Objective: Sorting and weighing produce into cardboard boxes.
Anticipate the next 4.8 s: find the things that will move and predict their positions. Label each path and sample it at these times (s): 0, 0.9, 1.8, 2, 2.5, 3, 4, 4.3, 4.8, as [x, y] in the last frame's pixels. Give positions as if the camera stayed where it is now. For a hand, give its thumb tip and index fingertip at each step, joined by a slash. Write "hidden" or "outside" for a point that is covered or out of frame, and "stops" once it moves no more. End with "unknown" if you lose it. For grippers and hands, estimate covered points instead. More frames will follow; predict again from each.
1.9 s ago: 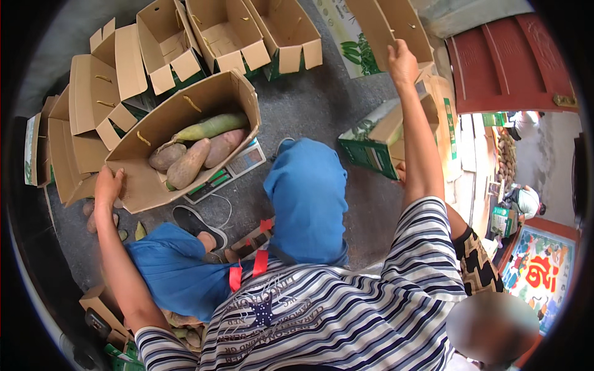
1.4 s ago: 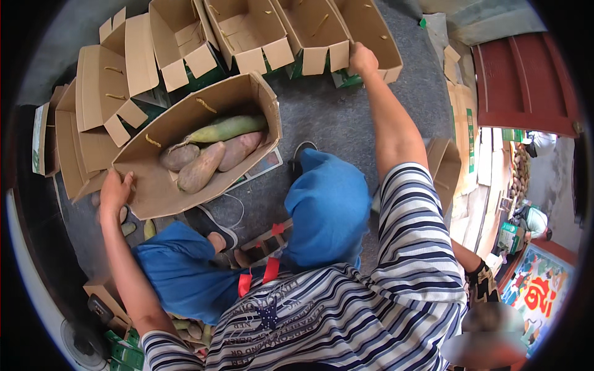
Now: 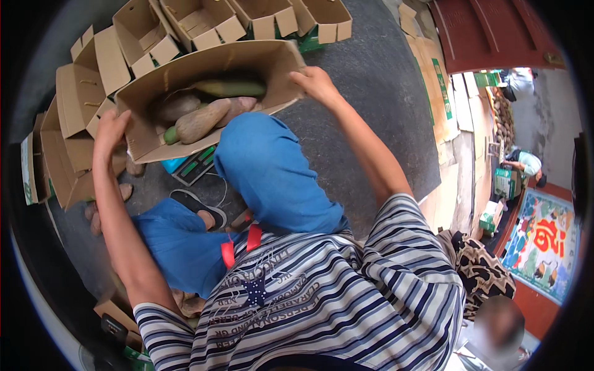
green cardboard box with produce: [209, 97] [394, 152] [398, 158] [402, 159] [392, 188] [392, 188] [392, 188] [392, 188] hidden
green and white cardboard box: hidden hidden hidden hidden [505, 200] [384, 112] [386, 106] outside [139, 128]
left hand: [126, 110]/[120, 122] [246, 94]/[241, 104] [184, 151]/[182, 157] [187, 154]/[185, 160] [191, 150]/[188, 153] [189, 156]/[185, 158] [193, 160]/[189, 161] [212, 158]/[205, 157] [228, 174]/[218, 172]
right hand: [290, 76]/[297, 83] [421, 124]/[423, 126] [351, 159]/[355, 157] [358, 166]/[363, 164] [316, 137]/[316, 130] [425, 95]/[438, 94] [391, 98]/[387, 103] [457, 48]/[449, 44] [199, 117]/[193, 111]

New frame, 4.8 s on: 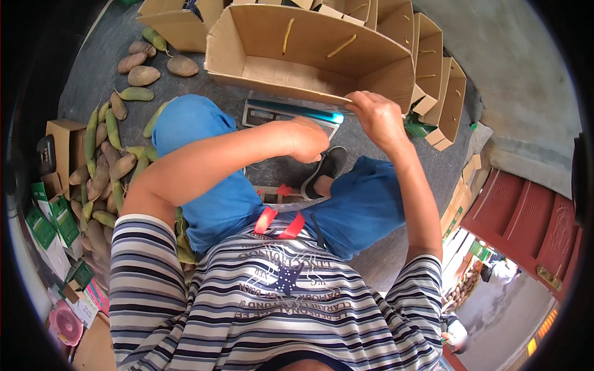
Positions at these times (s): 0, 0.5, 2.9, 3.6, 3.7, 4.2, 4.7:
green and white cardboard box: [309, 58] [309, 60] [319, 64] [343, 76] [338, 71] [332, 67] [321, 63]
green and white cardboard box: hidden hidden [440, 232] [403, 233] [401, 233] [491, 151] [412, 24]
left hand: [316, 160]/[307, 150] [318, 158]/[309, 149] [323, 133]/[320, 122] [314, 98]/[315, 87] [308, 95]/[310, 86] [312, 101]/[313, 91] [312, 108]/[311, 97]
right hand: [352, 108]/[353, 100] [339, 103]/[342, 88] outside [391, 236]/[392, 243] [390, 231]/[389, 238] [492, 190]/[489, 185] [401, 28]/[394, 25]

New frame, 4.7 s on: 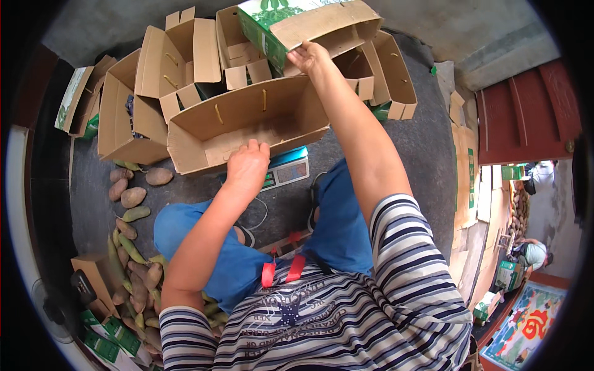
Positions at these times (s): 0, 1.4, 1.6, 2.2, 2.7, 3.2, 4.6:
green and white cardboard box: [246, 125] [252, 122] [260, 118] [253, 124] [247, 127] [254, 128] [255, 124]
green and white cardboard box: [306, 30] [298, 47] stops
curved green radish: hidden [214, 237] [217, 232] [178, 141] [247, 140] stops
long green radish: hidden hidden hidden hidden hidden [222, 276] [221, 109]
left hand: [265, 162]/[258, 155] [227, 250]/[213, 253] [228, 241]/[226, 245] [177, 175]/[155, 149] [239, 145]/[231, 121] [202, 258]/[193, 260] [213, 142]/[201, 102]
right hand: [301, 40]/[296, 41] [296, 135]/[290, 131] [301, 138]/[298, 133] [283, 141]/[279, 142] [284, 146]/[279, 145] [293, 142]/[287, 138] [289, 143]/[283, 142]

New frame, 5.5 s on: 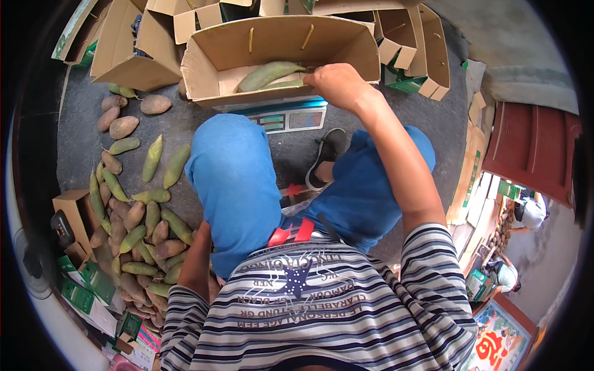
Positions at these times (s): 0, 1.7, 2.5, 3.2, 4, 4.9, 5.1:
green and white cardboard box: [281, 60] [282, 59] [278, 59] [254, 72] [269, 62] [280, 61] [274, 62]
large brown sweet potato: hidden [252, 42] [291, 71] stops
plump green radish: [176, 165] hidden hidden [181, 162] [195, 163] [241, 70] [241, 70]
left hand: [214, 184]/[211, 182] [237, 44]/[208, 24] [163, 130]/[152, 120] [183, 187]/[171, 179] [198, 179]/[183, 174] [227, 57]/[217, 38] [193, 167]/[187, 168]
right hand: [315, 89]/[312, 85] [309, 87]/[306, 87] [304, 95]/[310, 90] [388, 20]/outside [323, 94]/[319, 87] [318, 94]/[316, 90] [321, 88]/[317, 85]

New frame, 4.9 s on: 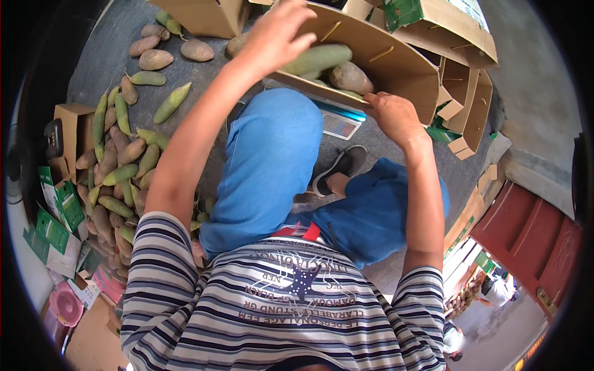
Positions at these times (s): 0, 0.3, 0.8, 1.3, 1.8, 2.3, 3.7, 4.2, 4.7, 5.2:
green and white cardboard box: [348, 63] [343, 61] [334, 57] [332, 55] [344, 58] [340, 58] [345, 61] [343, 57] [352, 68] [346, 71]
tan sweet potato: hidden hidden hidden [237, 188] [168, 97] [305, 67] stops
green radish with long root: [154, 139] [154, 139] [154, 139] [154, 139] hidden hidden [155, 140] [349, 49] [354, 52] [356, 55]
left hand: [305, 36]/[304, 13] [213, 127]/[206, 125] [261, 176]/[258, 170] [245, 192]/[241, 183] [160, 113]/[147, 103] [206, 120]/[193, 104] [153, 143]/[145, 130] [254, 65]/[241, 45] [190, 171]/[184, 162] [175, 245]/[175, 224]
right hand: [368, 110]/[367, 104] [374, 106]/[370, 101] [377, 107]/[375, 95] [377, 106]/[374, 93] [372, 103]/[367, 99] [370, 101]/[362, 97] [374, 103]/[367, 98] [367, 100]/[362, 97] [374, 81]/[388, 78] [366, 98]/[380, 94]

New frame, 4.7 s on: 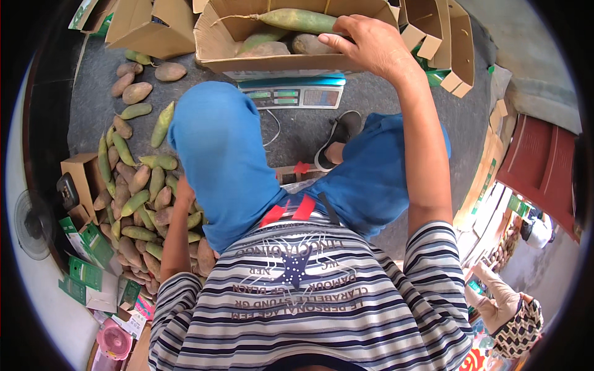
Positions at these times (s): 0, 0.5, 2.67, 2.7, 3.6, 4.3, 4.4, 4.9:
green and white cardboard box: [295, 33] [295, 39] [297, 43] [297, 44] [297, 37] [303, 27] [298, 31] [400, 93]
left hand: [195, 182]/[189, 174] [201, 255]/[198, 235] [222, 80]/[209, 83] [222, 80]/[208, 82] [213, 79]/[199, 78] [287, 65]/[286, 57] [288, 64]/[286, 57] [375, 105]/[374, 103]
right hand: [320, 37]/[338, 31] [324, 58]/[340, 50] [332, 48]/[344, 42] [335, 48]/[347, 44] [330, 49]/[338, 41] outside outside [422, 113]/[425, 111]

